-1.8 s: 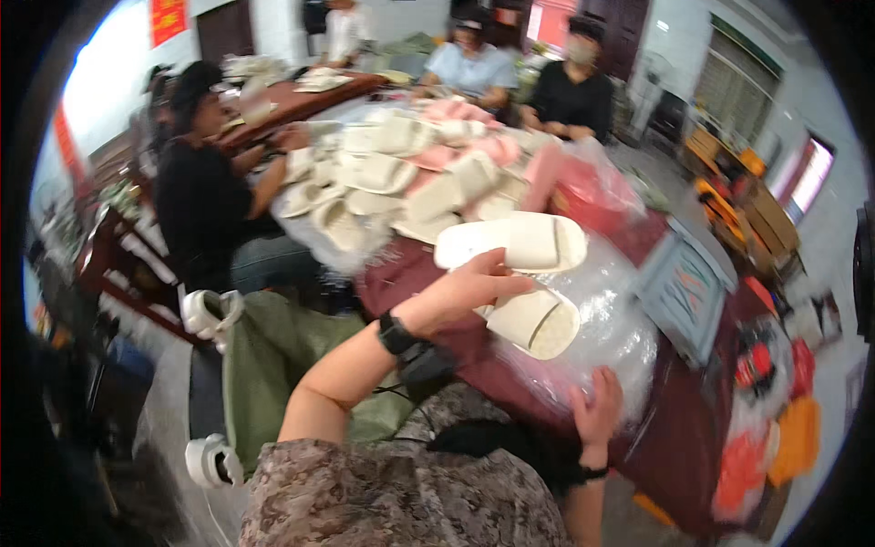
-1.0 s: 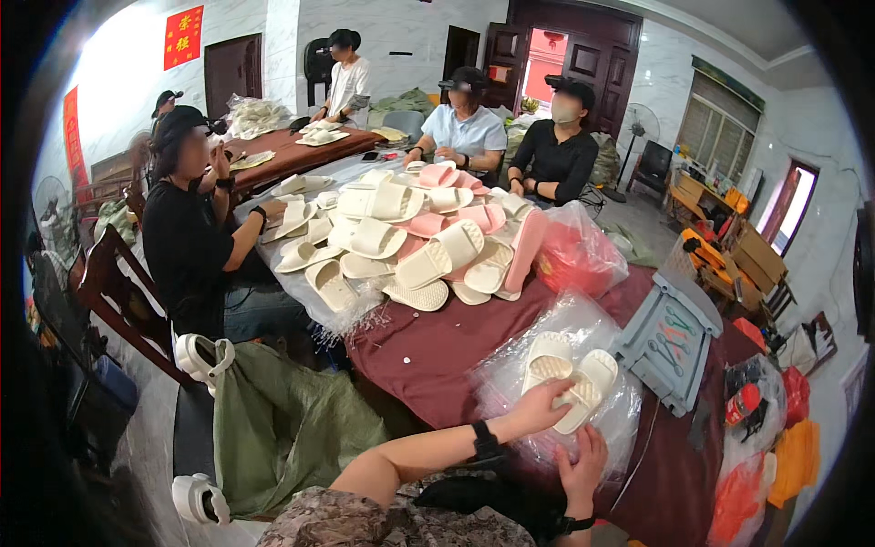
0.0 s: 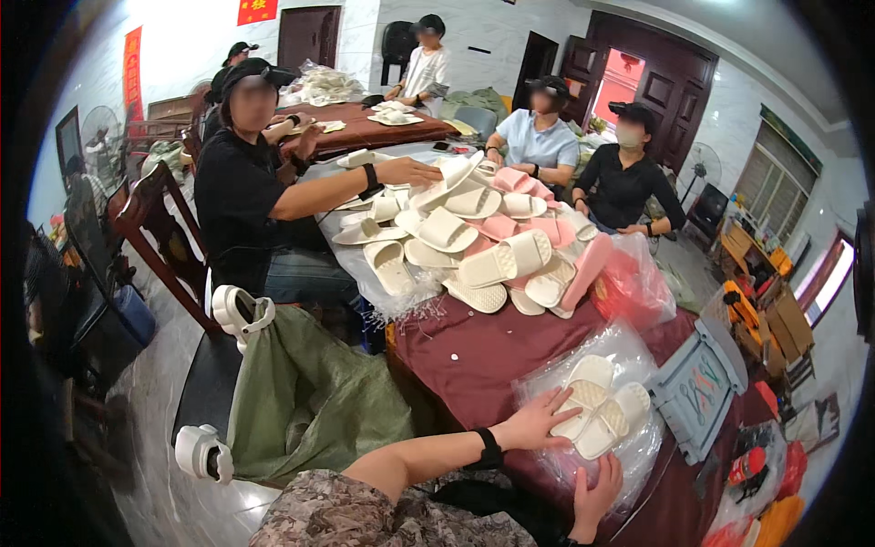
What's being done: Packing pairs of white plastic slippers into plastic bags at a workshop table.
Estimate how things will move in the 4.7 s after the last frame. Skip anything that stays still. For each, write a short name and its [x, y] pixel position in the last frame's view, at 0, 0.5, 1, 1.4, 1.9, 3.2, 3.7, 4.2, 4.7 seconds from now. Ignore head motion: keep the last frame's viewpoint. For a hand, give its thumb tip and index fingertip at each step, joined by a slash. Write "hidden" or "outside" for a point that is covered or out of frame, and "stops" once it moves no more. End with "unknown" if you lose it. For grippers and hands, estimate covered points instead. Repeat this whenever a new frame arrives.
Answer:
white plastic slipper: [584, 391] [584, 391] [584, 391] [584, 391] [584, 391] [599, 407] [599, 451] stops
white plastic slipper: [614, 420] [614, 420] [614, 420] [614, 420] [614, 420] [639, 396] [643, 441] [639, 448] [637, 454]
left hand: [566, 442]/[581, 406] [565, 443]/[581, 406] [566, 440]/[582, 404] [564, 443]/[580, 407] [563, 438]/[573, 390] [563, 445]/[574, 397] [563, 443]/[570, 404] stops

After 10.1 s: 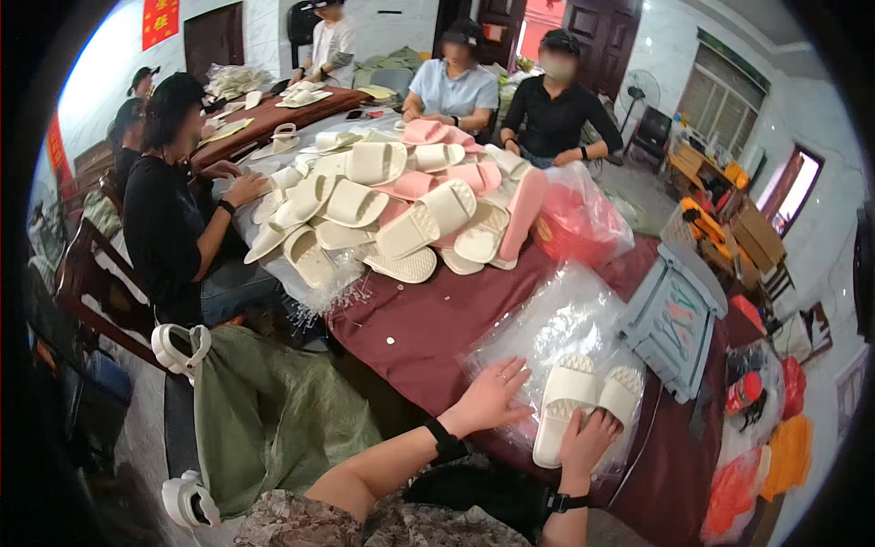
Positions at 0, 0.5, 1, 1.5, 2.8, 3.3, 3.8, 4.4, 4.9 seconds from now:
white plastic slipper: [563, 406] [562, 408] [559, 407] [561, 398] [558, 513] [558, 455] [515, 496] [535, 472] [541, 401]
white plastic slipper: [617, 402] [614, 405] [610, 400] [609, 390] [581, 427] [609, 435] [563, 444] [591, 443] [592, 399]
clear plastic bag: [558, 349] [558, 349] [558, 349] [558, 349] [558, 349] [558, 349] [554, 357] [551, 372] [563, 388]
left hand: [529, 410]/[529, 370] [526, 410]/[528, 370] [524, 408]/[525, 370] [520, 406]/[526, 366] [536, 443]/[555, 401] [519, 442]/[543, 416] [551, 377]/[559, 372] [555, 423]/[582, 423] [564, 498]/[597, 505]
right hand: [577, 414]/[598, 409] [576, 413]/[597, 408] [574, 405]/[598, 403] [583, 397]/[591, 396] [575, 502]/[574, 467] [581, 455]/[588, 447] [550, 494]/[555, 466] [564, 470]/[572, 457] [553, 423]/[572, 401]

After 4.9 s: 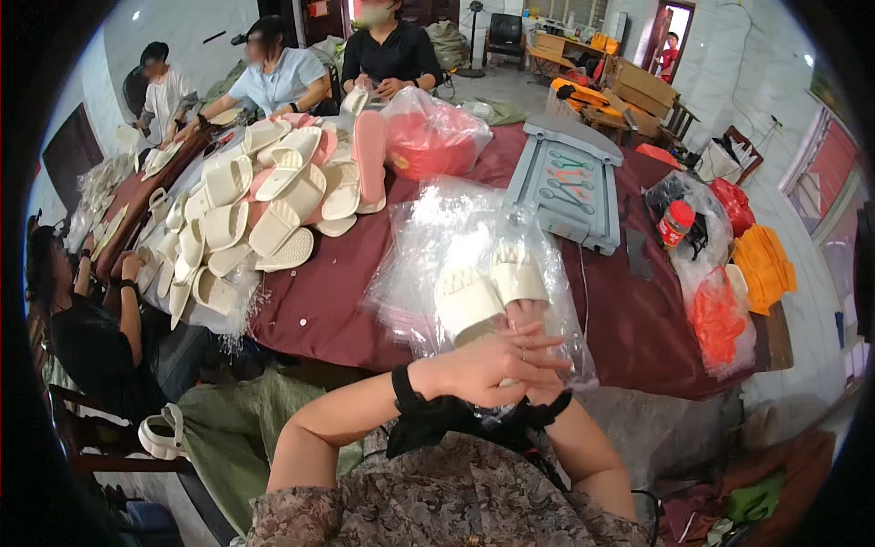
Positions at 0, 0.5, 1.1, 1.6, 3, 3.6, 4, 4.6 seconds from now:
white plastic slipper: [469, 309] [460, 278] [461, 286] [456, 275] [238, 428] [242, 443] [287, 448] hidden
white plastic slipper: [520, 287] [509, 267] [509, 279] [502, 266] [233, 391] [234, 422] hidden hidden
clear plastic bag: [479, 287] [489, 279] [485, 288] [477, 278] [231, 416] [239, 442] [285, 446] [294, 436]
left hand: [521, 388]/[560, 383] [491, 378]/[522, 360] [443, 344]/[421, 308] [449, 317]/[460, 315] [198, 429]/[209, 406] [217, 441]/[219, 444] [275, 441]/[284, 429] [302, 453]/[295, 443]
right hand: [491, 324]/[501, 296] [481, 304]/[472, 289] [559, 311]/[582, 293] [484, 321]/[483, 314] [523, 317]/[533, 301] stops

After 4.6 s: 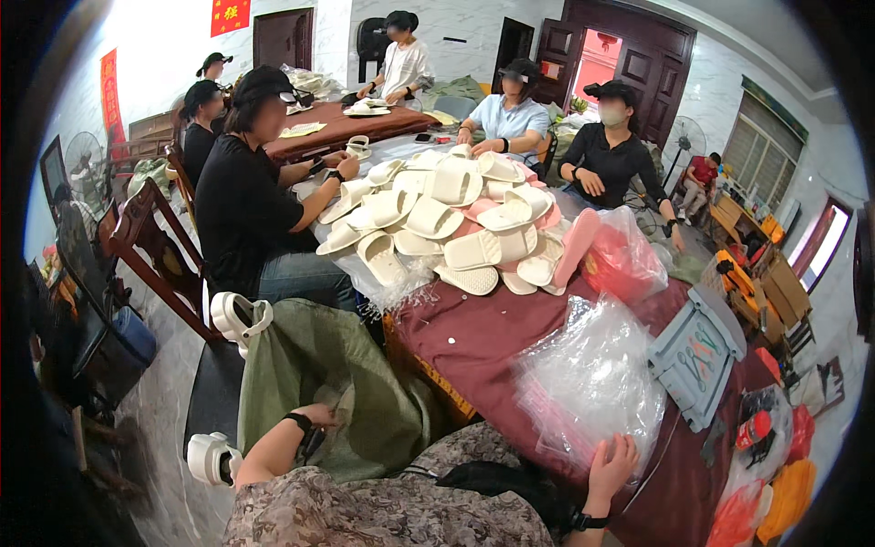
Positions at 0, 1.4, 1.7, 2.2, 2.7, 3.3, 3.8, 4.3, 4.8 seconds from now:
white plastic slipper: [514, 211] [517, 205] [529, 180] [621, 264] [601, 385] [594, 388] [594, 388] [599, 386] [631, 437]
white plastic slipper: hidden hidden hidden [568, 335] [661, 430] [656, 419] [638, 392] [636, 395] [664, 415]
left hand: [333, 425]/[331, 413] [492, 214]/[487, 208] [505, 193]/[505, 190] [586, 302]/[594, 294] [602, 449]/[614, 428] [558, 446]/[582, 411] [561, 448]/[584, 409] [563, 448]/[580, 404] [559, 447]/[576, 413]
right hand: [605, 446]/[618, 439] [599, 451]/[615, 442] [596, 451]/[612, 442] [599, 443]/[614, 433] [616, 452]/[620, 445] [644, 418]/[655, 425] [615, 397]/[627, 402] [611, 386]/[617, 402] [644, 439]/[639, 456]

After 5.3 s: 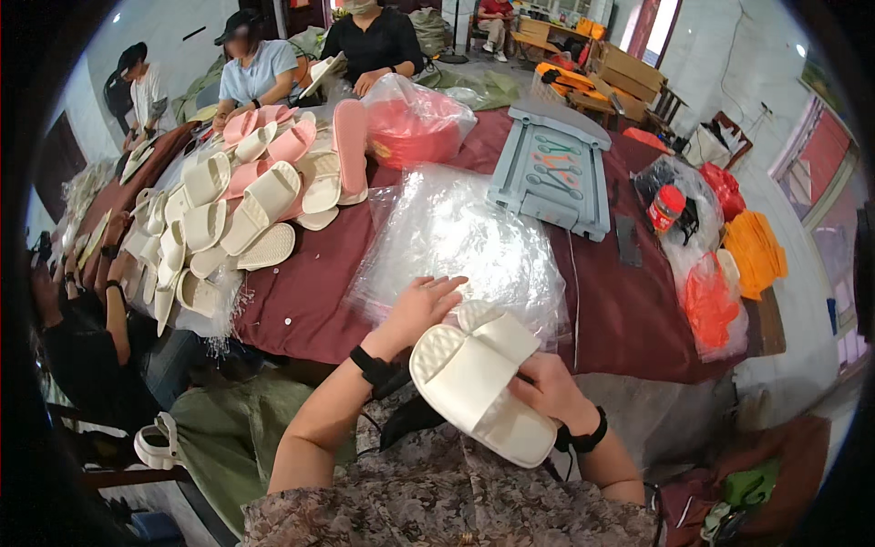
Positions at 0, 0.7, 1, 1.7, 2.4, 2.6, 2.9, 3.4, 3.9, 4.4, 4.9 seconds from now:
white plastic slipper: [479, 394] [453, 276] [429, 258] [433, 257] [433, 257] [433, 257] [433, 257] [394, 296] [385, 313] [390, 333] [389, 356]
white plastic slipper: [503, 334] [510, 270] [480, 246] [479, 255] [479, 255] [479, 255] [479, 255] [455, 305] [453, 318] [451, 331] [451, 349]
clear plastic bag: [465, 253] [468, 261] [455, 262] [458, 271] [455, 265] [455, 265] [455, 265] [445, 283] [450, 286] [445, 308] [449, 324]
left hand: [459, 303]/[465, 279] [491, 337]/[509, 304] [470, 360]/[495, 325] [420, 348]/[415, 304] [396, 349]/[387, 315] [367, 341]/[356, 308] [401, 349]/[409, 315] [369, 332]/[375, 340] [388, 326]/[385, 333] [404, 338]/[416, 339] [429, 365]/[433, 359]
right hand: [504, 379]/[501, 367] [468, 306]/[470, 291] [453, 272]/[458, 260] [448, 335]/[461, 290] [431, 344]/[440, 307] [493, 352]/[487, 339] [542, 311]/[524, 299] [537, 323]/[537, 321] [506, 334]/[514, 313] [470, 350]/[482, 317] [484, 353]/[509, 319]

